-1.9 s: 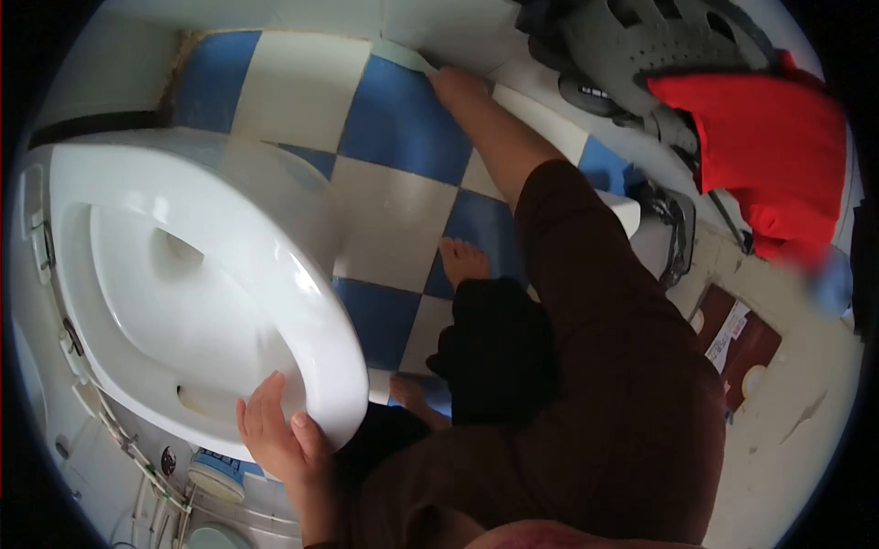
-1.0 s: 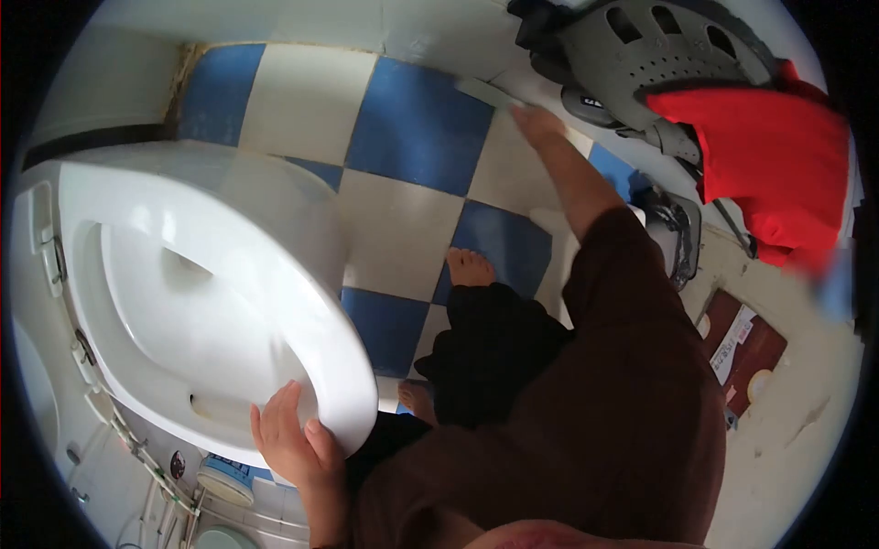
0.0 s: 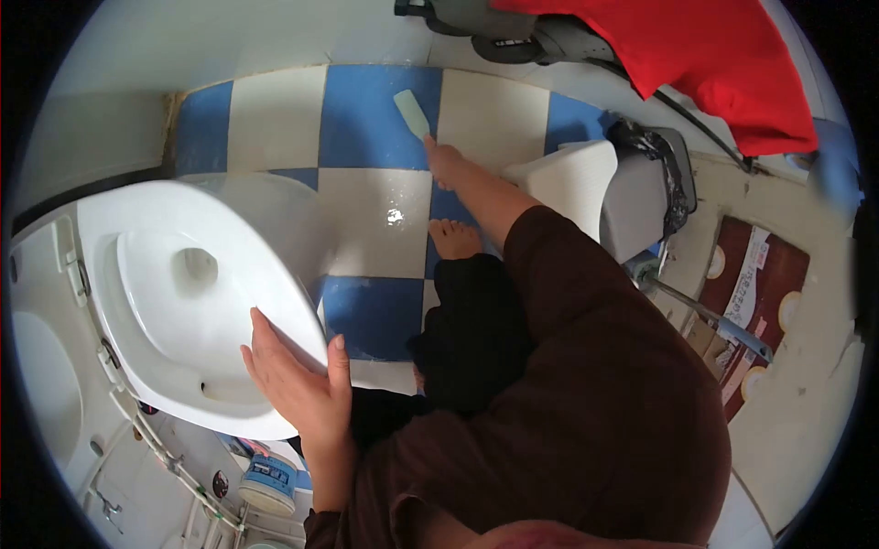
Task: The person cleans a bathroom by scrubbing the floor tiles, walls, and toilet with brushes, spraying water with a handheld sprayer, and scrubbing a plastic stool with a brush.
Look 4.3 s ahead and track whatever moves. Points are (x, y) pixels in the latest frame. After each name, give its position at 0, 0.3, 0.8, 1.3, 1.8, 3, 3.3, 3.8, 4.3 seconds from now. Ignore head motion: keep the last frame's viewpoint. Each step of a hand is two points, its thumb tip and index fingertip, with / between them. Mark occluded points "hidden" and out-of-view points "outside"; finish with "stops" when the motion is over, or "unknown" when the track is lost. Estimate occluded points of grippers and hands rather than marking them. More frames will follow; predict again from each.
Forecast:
pale green scrub brush: (418, 124) (487, 97) (420, 85) (452, 83) (471, 83) (364, 72) (463, 92) (407, 133) (406, 156)
left hand: (336, 336)/(259, 314) (334, 337)/(258, 316) (329, 319)/(250, 303) (328, 323)/(250, 304) (322, 325)/(248, 303) (331, 326)/(249, 308) (329, 324)/(251, 304) stops
right hand: (420, 144)/(431, 162) (462, 94)/(440, 101) (409, 79)/(389, 82) (452, 71)/(434, 66) (455, 67)/(444, 62) (375, 78)/(390, 84) (462, 102)/(469, 115) (405, 159)/(418, 165) (417, 171)/(426, 180)

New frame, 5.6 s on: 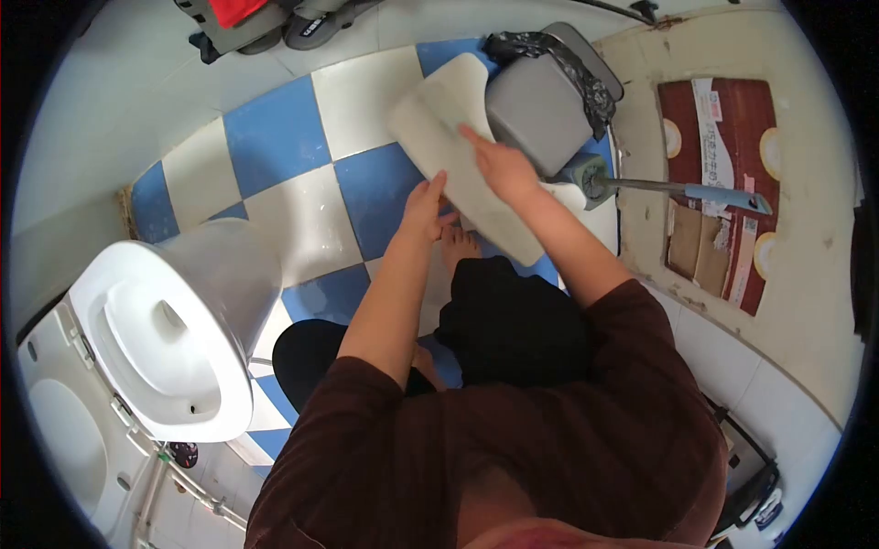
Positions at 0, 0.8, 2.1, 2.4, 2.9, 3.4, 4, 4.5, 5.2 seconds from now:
pale green scrub brush: (453, 117) (278, 124) (313, 152) (310, 165) (322, 127) (384, 163) (433, 138) (389, 206) (405, 148)
white plastic toilet stool: (460, 162) (328, 166) (323, 156) (325, 153) (324, 156) (337, 146) stops
left hand: (441, 171)/(444, 178) (301, 185)/(320, 188) (277, 182)/(300, 175) (278, 180)/(302, 174) (316, 186)/(274, 171) (312, 180)/(274, 162) stops
right hand: (479, 154)/(464, 128) (301, 122)/(304, 114) (358, 165)/(336, 155) (352, 168)/(333, 153) (377, 143)/(355, 125) (430, 185)/(400, 167) (468, 164)/(448, 142) (440, 211)/(408, 204) (439, 171)/(436, 164)

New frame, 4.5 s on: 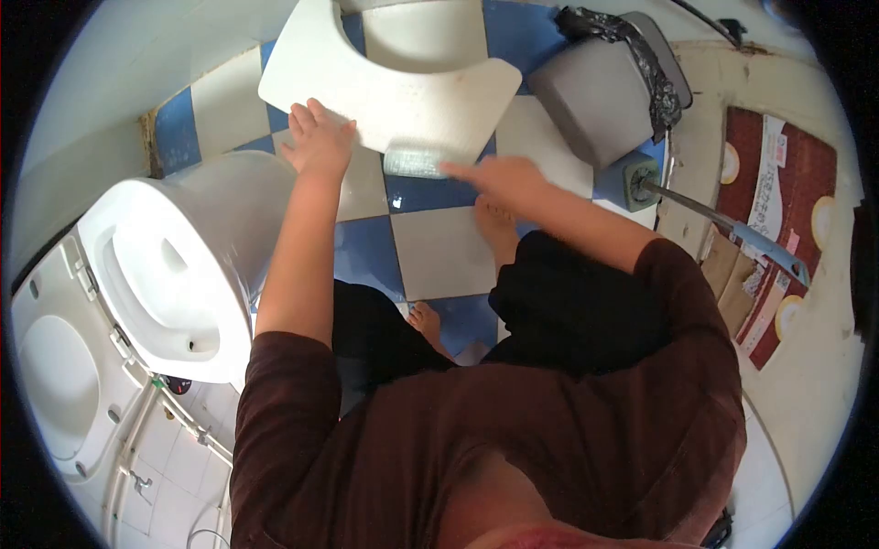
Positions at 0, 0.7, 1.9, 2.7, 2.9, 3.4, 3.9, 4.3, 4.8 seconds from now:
pale green scrub brush: (427, 166) (455, 108) (422, 117) (435, 93) (443, 75) (445, 79) (454, 106) (461, 129) (470, 159)
left hand: (349, 123)/(309, 100) (349, 122)/(309, 100) (350, 123)/(310, 102) (348, 117)/(316, 91) (399, 140)/(400, 115) (425, 137)/(425, 110) (389, 147)/(388, 118) (371, 137)/(358, 102) (374, 136)/(358, 99)
right hand: (481, 182)/(448, 168) (489, 140)/(486, 132) (456, 98)/(464, 89) (481, 83)/(492, 78) (505, 84)/(516, 85) (503, 93)/(513, 97) (504, 79)/(513, 83) (508, 90)/(512, 90) (500, 148)/(505, 146)

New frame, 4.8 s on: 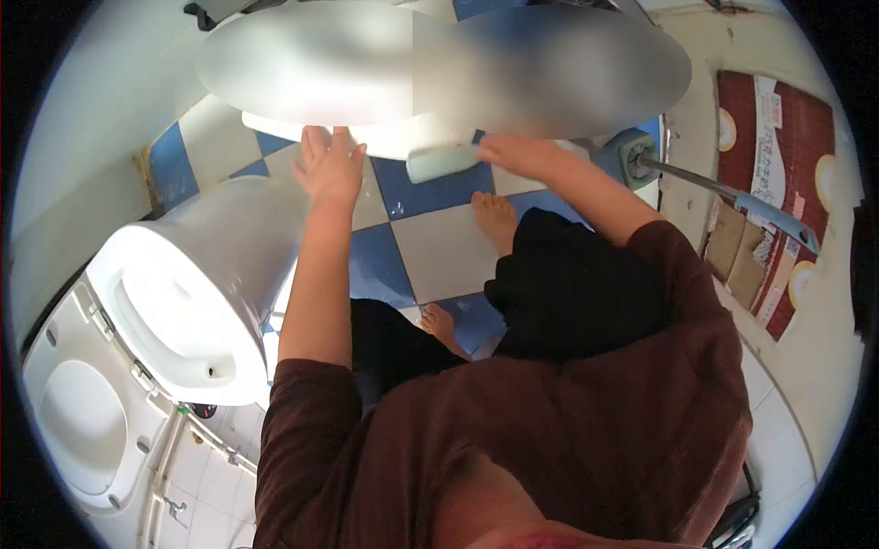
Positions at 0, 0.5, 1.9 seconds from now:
pale green scrub brush: (457, 159) hidden (461, 106)
left hand: (359, 149)/(338, 115) (368, 149)/(338, 114) (351, 143)/(365, 137)
right hand: (485, 145)/(492, 142) (526, 80)/(530, 88) (489, 99)/(498, 98)

